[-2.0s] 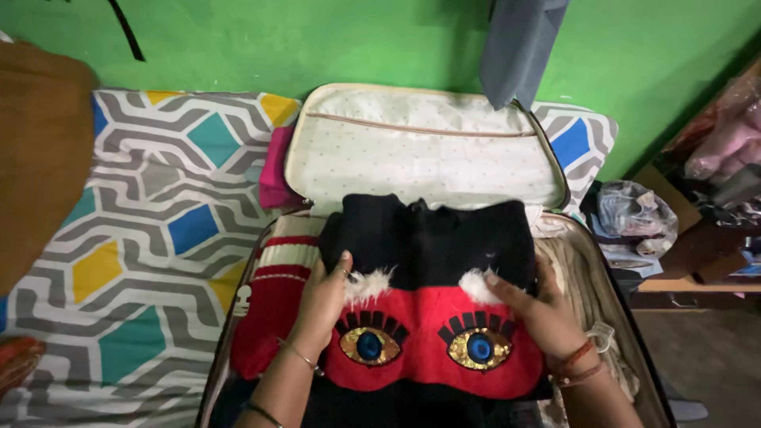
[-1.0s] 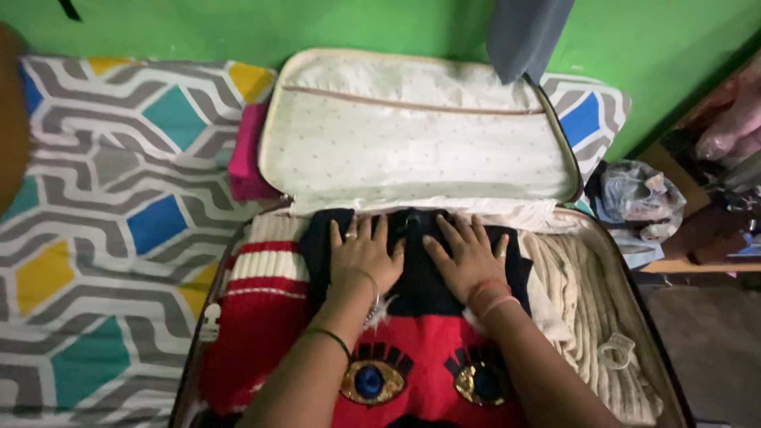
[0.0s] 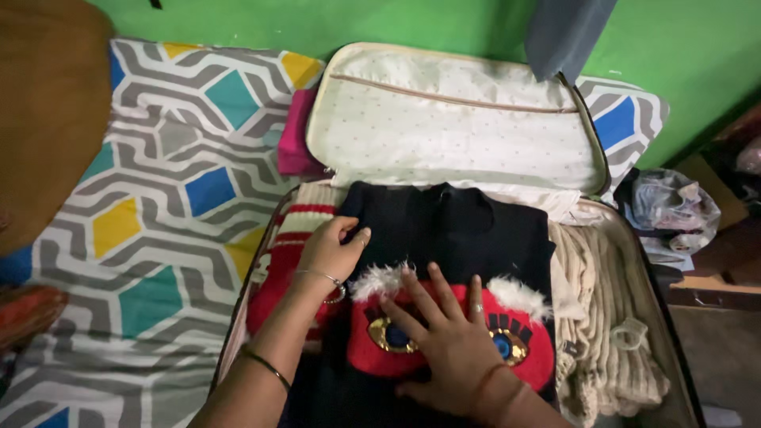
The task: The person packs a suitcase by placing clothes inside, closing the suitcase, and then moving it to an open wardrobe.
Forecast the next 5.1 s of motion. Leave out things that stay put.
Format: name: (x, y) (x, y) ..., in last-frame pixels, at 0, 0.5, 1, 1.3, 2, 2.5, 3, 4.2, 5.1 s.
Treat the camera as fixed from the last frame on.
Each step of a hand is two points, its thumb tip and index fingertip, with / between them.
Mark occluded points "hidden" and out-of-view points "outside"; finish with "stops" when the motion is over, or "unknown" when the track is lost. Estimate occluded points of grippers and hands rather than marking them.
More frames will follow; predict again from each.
black sweater with red eye-mask design: (449, 283) (447, 295) (428, 315) (433, 301) (478, 251) (454, 291) (455, 280) (470, 271) (471, 272)
left hand: (366, 232)/(352, 223) (358, 306)/(327, 281) (270, 269)/(339, 264) (365, 222)/(372, 244) (368, 244)/(382, 253) (365, 236)/(337, 198) (438, 219)/(406, 193) (425, 222)/(401, 198) (465, 292)/(446, 232)
right hand: (394, 387)/(381, 300) (444, 271)/(446, 232) (502, 308)/(515, 281) (519, 333)/(494, 348) (571, 262)/(570, 245) (544, 267)/(569, 246) (474, 216)/(474, 205) (506, 250)/(507, 237) (464, 307)/(495, 251)

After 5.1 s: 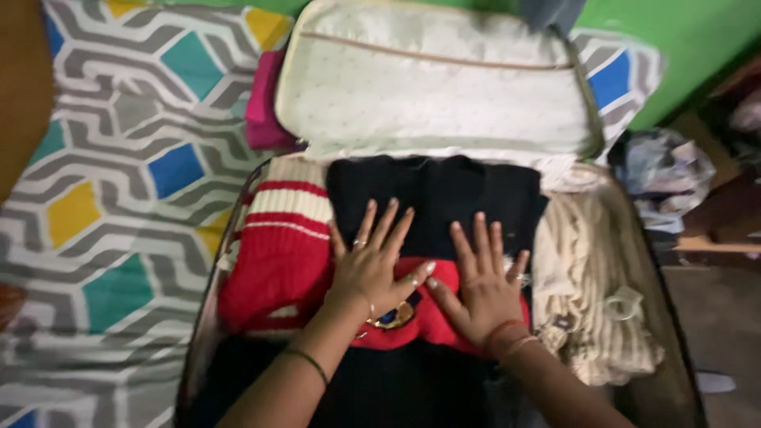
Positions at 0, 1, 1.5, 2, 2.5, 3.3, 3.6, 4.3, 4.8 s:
black sweater with red eye-mask design: (434, 250) (419, 237) (413, 236) (423, 234) (422, 241) stops
left hand: (430, 268)/(407, 206) (324, 270)/(320, 259) (316, 278)/(301, 270) (392, 301)/(389, 261) (504, 395)/(500, 339) (440, 289)/(438, 244) (409, 265)/(399, 223) (405, 249)/(392, 209) (406, 266)/(404, 225)
right hand: (429, 282)/(458, 223) (518, 301)/(486, 293) (517, 278)/(508, 272) (432, 372)/(447, 375) (493, 353)/(484, 348) (670, 286)/(686, 308) (438, 274)/(454, 221) (429, 271)/(434, 231) (419, 269)/(431, 229)

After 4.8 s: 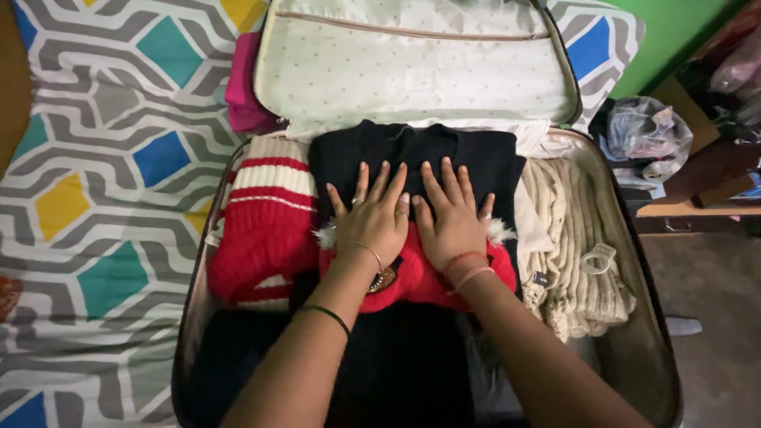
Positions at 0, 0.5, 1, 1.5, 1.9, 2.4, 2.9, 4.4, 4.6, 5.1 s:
purple suitcase with white lining: (419, 172) (419, 172) (419, 172) (419, 172) (419, 172) (419, 172) (419, 172) (419, 172) (419, 142) (410, 103)
left hand: (405, 202)/(401, 167) (367, 187)/(339, 136) (191, 81)/(145, 23) (159, 47)/(128, 8) (189, 79)/(167, 58) (242, 73)/(229, 83) (244, 85)/(255, 110) (276, 112)/(265, 98) (260, 86)/(252, 60) (245, 63)/(234, 31)
right hand: (416, 205)/(425, 169) (385, 187)/(399, 152) (225, 117)/(235, 74) (220, 87)/(230, 59) (221, 108)/(234, 69) (230, 107)/(244, 79) (230, 102)/(246, 79) (260, 109)/(263, 95) (261, 110)/(257, 92) (178, 22)/outside

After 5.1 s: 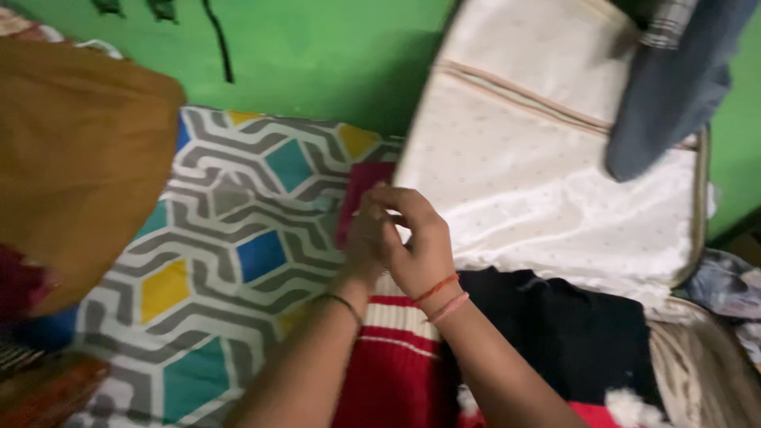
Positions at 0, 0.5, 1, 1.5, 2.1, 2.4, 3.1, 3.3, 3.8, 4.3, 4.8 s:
purple suitcase with white lining: (547, 267) (512, 260) (499, 344) stops
folded bright pink garment: (363, 196) (363, 196) (363, 196) (363, 196) (363, 196) (393, 187) (400, 201) (387, 202) (371, 198) (247, 202) (172, 325)
orange T-shirt with white lettering: hidden (387, 167) (387, 167) (387, 167) (387, 167) (417, 163) (435, 180) (427, 181) (414, 176) (328, 179) (259, 293)
folded white and yellow floral garment: hidden (342, 227) (342, 227) (342, 227) (342, 227) (394, 216) (406, 234) (397, 235) (359, 239) (256, 278) (200, 399)
left hand: (399, 226)/(392, 196) (401, 246)/(397, 239) (350, 238)/(354, 231) (363, 258)/(363, 246) (363, 239)/(358, 234) (381, 203)/(361, 195) (384, 195)/(373, 202) (371, 197)/(377, 210) (347, 194)/(354, 211) (213, 197)/(233, 213) (152, 299)/(116, 263)
right hand: (386, 218)/(375, 191) (337, 185)/(349, 165) (421, 198)/(456, 198) (414, 204)/(453, 200) (424, 206)/(444, 191) (434, 202)/(462, 201) (439, 207)/(439, 232) (424, 203)/(417, 219) (417, 197)/(413, 210) (316, 206)/(328, 214) (262, 329)/(287, 300)

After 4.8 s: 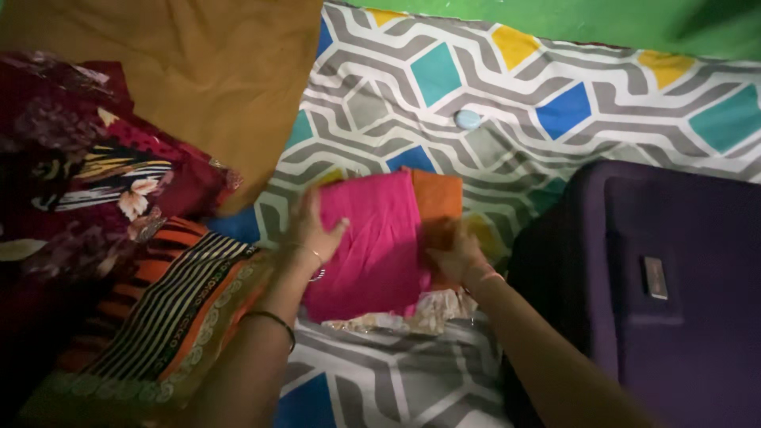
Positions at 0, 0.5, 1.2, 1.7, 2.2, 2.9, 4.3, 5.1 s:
purple suitcase with white lining: (654, 303) (654, 303) outside outside (760, 330) (760, 281) hidden (644, 215)
orange T-shirt with white lettering: (438, 220) (392, 239) stops
folded white and yellow floral garment: (404, 316) (345, 351) stops
left hand: (348, 218)/(313, 181) (453, 282)/(457, 218) outside outside outside outside (621, 210)/(622, 137) (503, 249)/(490, 185)
right hand: (432, 255)/(451, 227) (487, 269)/(491, 230) outside outside outside outside unknown

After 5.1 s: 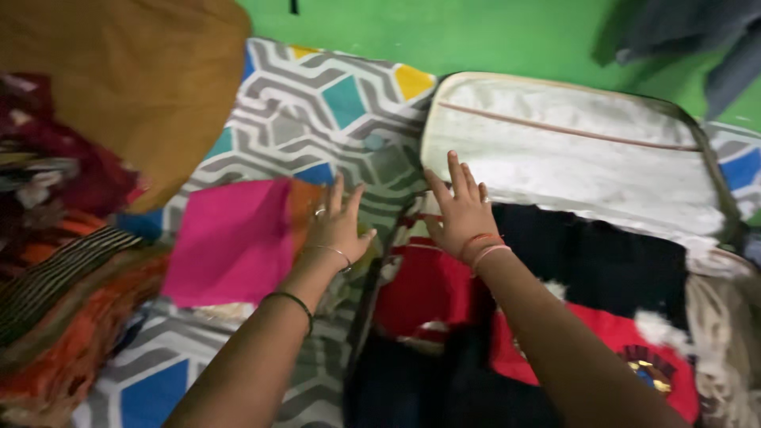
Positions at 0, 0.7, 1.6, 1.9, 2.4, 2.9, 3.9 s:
folded bright pink garment: (232, 241) (235, 250) (121, 236) outside (8, 338) (14, 338) (14, 338)
orange T-shirt with white lettering: (306, 212) (306, 212) (306, 212) (306, 212) (306, 212) (276, 250) (208, 224)
left hand: (374, 232)/(360, 181) (234, 256)/(198, 237) (130, 241)/(170, 254) (10, 294)/outside (112, 316)/(61, 310) (250, 277)/(235, 272) (208, 282)/(226, 273)
right hand: (430, 223)/(427, 170) (284, 268)/(295, 241) (165, 257)/(165, 229) (94, 280)/(101, 239) (176, 311)/(176, 302) (304, 286)/(326, 245) (242, 256)/(246, 221)

